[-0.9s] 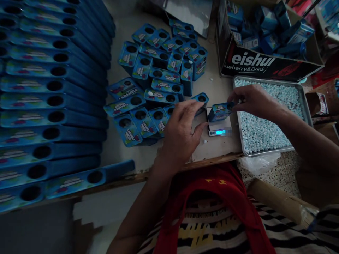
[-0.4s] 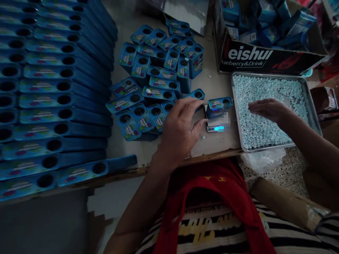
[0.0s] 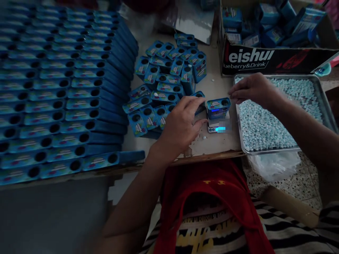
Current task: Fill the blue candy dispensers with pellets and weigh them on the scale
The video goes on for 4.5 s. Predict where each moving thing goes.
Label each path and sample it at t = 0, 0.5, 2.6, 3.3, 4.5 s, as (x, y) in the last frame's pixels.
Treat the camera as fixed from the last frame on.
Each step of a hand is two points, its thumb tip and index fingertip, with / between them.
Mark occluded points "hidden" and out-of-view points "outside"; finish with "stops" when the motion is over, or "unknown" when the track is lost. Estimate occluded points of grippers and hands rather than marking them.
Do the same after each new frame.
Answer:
blue candy dispenser: (218, 107) (194, 92) (105, 149) stops
blue candy dispenser: (198, 99) (198, 99) (198, 99) (198, 99) (75, 122)
blue candy dispenser: (172, 110) (172, 110) (172, 110) (172, 110) (179, 113)
left hand: (203, 118)/(206, 100) (186, 96)/(190, 81) (153, 121)/(112, 99) (217, 115)/(205, 94) (57, 126)/(38, 110)
right hand: (226, 97)/(229, 92) (223, 87)/(223, 89) (253, 114)/(256, 113) (234, 102)/(232, 99) (186, 109)/(181, 110)

